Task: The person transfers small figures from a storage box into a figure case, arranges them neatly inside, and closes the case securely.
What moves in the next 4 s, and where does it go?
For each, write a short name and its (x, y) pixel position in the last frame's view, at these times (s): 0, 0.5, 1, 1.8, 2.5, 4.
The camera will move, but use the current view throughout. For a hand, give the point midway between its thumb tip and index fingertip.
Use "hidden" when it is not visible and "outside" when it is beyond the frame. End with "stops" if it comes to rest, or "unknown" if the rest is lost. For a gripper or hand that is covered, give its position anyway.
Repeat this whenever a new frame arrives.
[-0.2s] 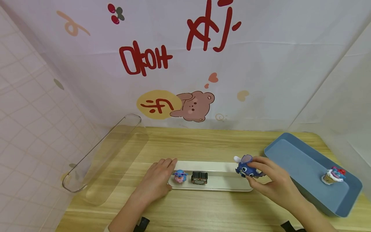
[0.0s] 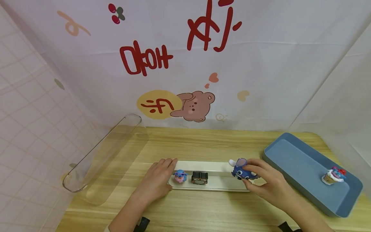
dark blue big-eared Stitch figure: (243, 171) (233, 178) (226, 180) stops
right hand: (245, 177) (235, 183) (228, 185) (225, 184) (225, 184) (265, 168)

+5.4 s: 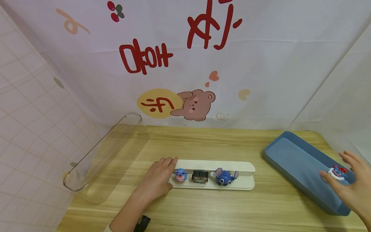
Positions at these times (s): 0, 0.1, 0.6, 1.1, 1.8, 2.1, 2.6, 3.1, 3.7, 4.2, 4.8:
ice cream cone Stitch figure: (335, 174) (335, 174) (335, 174) (336, 174) (337, 173) (338, 170) (341, 165) (336, 161) (325, 158) (312, 159) (294, 161)
right hand: (334, 159) (337, 160) (341, 168) (338, 173) (340, 171) unknown

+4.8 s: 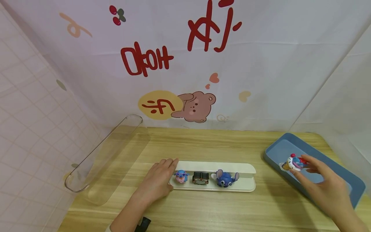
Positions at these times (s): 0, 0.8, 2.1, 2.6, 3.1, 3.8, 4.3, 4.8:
ice cream cone Stitch figure: (294, 163) (275, 169) (251, 178) (248, 179) stops
right hand: (299, 166) (277, 171) (254, 180) (251, 181) (249, 179) (249, 179) (254, 176) (256, 177)

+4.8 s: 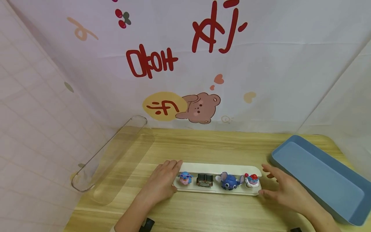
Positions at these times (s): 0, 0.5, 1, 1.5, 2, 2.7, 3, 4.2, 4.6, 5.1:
clear plastic case cover: (115, 159) (115, 159) (115, 159) (115, 159) (115, 159) (115, 159) (114, 158) (121, 155) (128, 147) (145, 141)
left hand: (180, 176) (180, 176) (179, 176) (166, 170) (143, 158) (113, 157) (109, 159) (110, 160) (115, 153) (127, 147)
right hand: (262, 180) (259, 188) stops

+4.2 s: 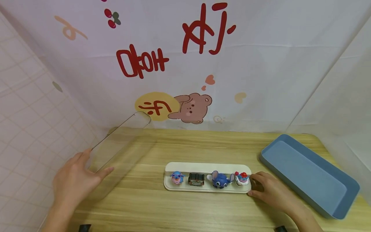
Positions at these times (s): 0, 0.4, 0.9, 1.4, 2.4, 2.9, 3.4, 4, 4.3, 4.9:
clear plastic case cover: (112, 155) (119, 148) (136, 141) (153, 136) (196, 141) (207, 146) (215, 153) (219, 159) (220, 161) (219, 164)
left hand: (101, 161) (105, 153) (118, 147) (131, 143) (168, 143) (181, 147) (189, 152) (194, 156) (196, 158) (197, 161)

